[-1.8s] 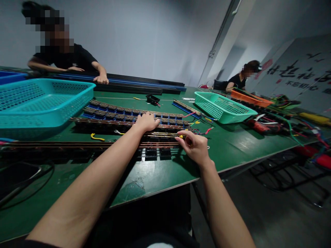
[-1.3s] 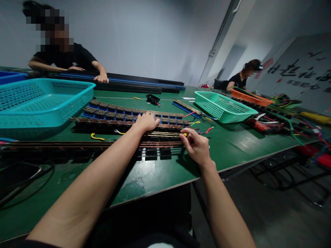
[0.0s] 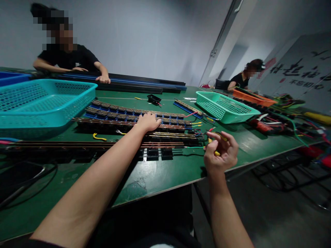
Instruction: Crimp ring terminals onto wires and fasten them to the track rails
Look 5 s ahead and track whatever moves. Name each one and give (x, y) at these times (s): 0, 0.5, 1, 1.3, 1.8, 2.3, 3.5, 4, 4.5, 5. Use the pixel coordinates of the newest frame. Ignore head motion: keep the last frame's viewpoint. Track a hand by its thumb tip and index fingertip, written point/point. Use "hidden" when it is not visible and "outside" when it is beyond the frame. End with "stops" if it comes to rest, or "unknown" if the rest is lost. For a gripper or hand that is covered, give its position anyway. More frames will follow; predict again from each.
yellow-handled pliers: (212, 141) (216, 140) (212, 139) (205, 139) (201, 140) (211, 138) (225, 155) (207, 156) (198, 166) (210, 154)
right hand: (211, 141)/(221, 133) (216, 140)/(229, 128) (207, 136)/(212, 131) (199, 139)/(201, 135) (196, 141)/(197, 136) (222, 133)/(216, 130) (232, 158)/(247, 142) (212, 158)/(213, 148) (194, 171)/(192, 162) (218, 154)/(223, 145)

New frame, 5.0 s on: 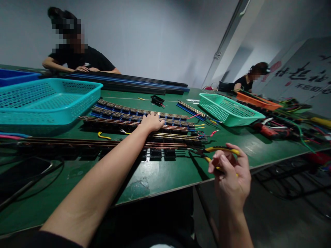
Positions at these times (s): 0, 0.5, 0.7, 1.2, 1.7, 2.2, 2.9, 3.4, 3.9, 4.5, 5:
yellow-handled pliers: (215, 156) (230, 121) (211, 107) (203, 110) (195, 115) (191, 118) (205, 113) (212, 117) (206, 119) (188, 129) (202, 121)
right hand: (222, 156)/(228, 148) (240, 119)/(252, 105) (212, 104)/(217, 96) (199, 109)/(202, 104) (189, 115)/(188, 114) (186, 118)/(184, 117) (204, 112)/(207, 106) (218, 115)/(215, 110) (209, 115)/(205, 114) (184, 131)/(182, 128) (199, 118)/(198, 119)

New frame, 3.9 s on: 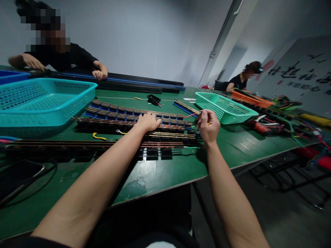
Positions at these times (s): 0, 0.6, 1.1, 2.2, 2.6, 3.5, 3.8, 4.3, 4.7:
yellow-handled pliers: (201, 117) (184, 127) (197, 120) (207, 130) (198, 134) (184, 140) (203, 131) (207, 132) (210, 136)
right hand: (204, 113)/(201, 113) (180, 129)/(179, 127) (194, 117)/(194, 117) (216, 127)/(214, 120) (192, 133)/(192, 128) (181, 141)/(179, 137) (204, 127)/(204, 127) (219, 124)/(217, 126) (217, 134)/(220, 127)

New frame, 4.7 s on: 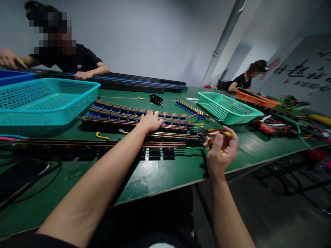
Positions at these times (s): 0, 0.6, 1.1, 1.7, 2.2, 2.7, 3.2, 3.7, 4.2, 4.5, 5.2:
yellow-handled pliers: (214, 137) (219, 141) (213, 144) (197, 145) (216, 142) (222, 144) (232, 152) (211, 157) (199, 172) (208, 166) (214, 159)
right hand: (221, 135)/(224, 128) (231, 143)/(233, 134) (207, 144)/(207, 139) (190, 151)/(189, 146) (218, 142)/(217, 140) (244, 144)/(236, 143) (232, 157)/(243, 145) (220, 163)/(221, 150) (191, 177)/(189, 169) (205, 169)/(206, 160) (233, 159)/(233, 153)

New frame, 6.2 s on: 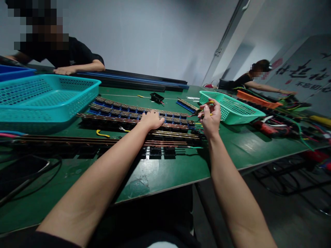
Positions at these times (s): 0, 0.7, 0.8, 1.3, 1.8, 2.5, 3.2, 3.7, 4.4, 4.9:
yellow-handled pliers: (206, 107) (201, 112) (198, 112) (202, 112) (197, 114) (189, 123) (201, 115) (203, 117) (208, 110) (212, 116)
right hand: (205, 104)/(208, 98) (199, 108)/(198, 109) (194, 110)/(193, 112) (199, 109)/(197, 108) (191, 112)/(191, 115) (183, 122)/(183, 121) (204, 107)/(199, 111) (214, 106)/(206, 111) (206, 111)/(211, 100) (215, 113)/(214, 108)

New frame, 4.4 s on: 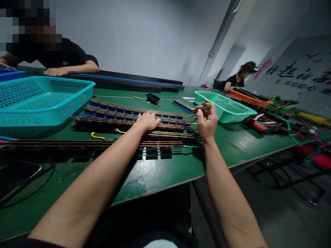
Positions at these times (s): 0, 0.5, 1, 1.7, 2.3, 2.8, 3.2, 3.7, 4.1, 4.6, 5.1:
yellow-handled pliers: (202, 110) (206, 115) (195, 119) (187, 123) (201, 118) (203, 119) (208, 125) (209, 126) (203, 126) (184, 136) (188, 134)
right hand: (200, 111)/(205, 100) (209, 112)/(208, 108) (190, 117)/(189, 118) (182, 124)/(182, 122) (207, 112)/(203, 113) (210, 111)/(206, 111) (216, 123)/(215, 115) (220, 124)/(216, 118) (212, 122)/(205, 120) (177, 140)/(175, 139) (182, 135)/(181, 132)

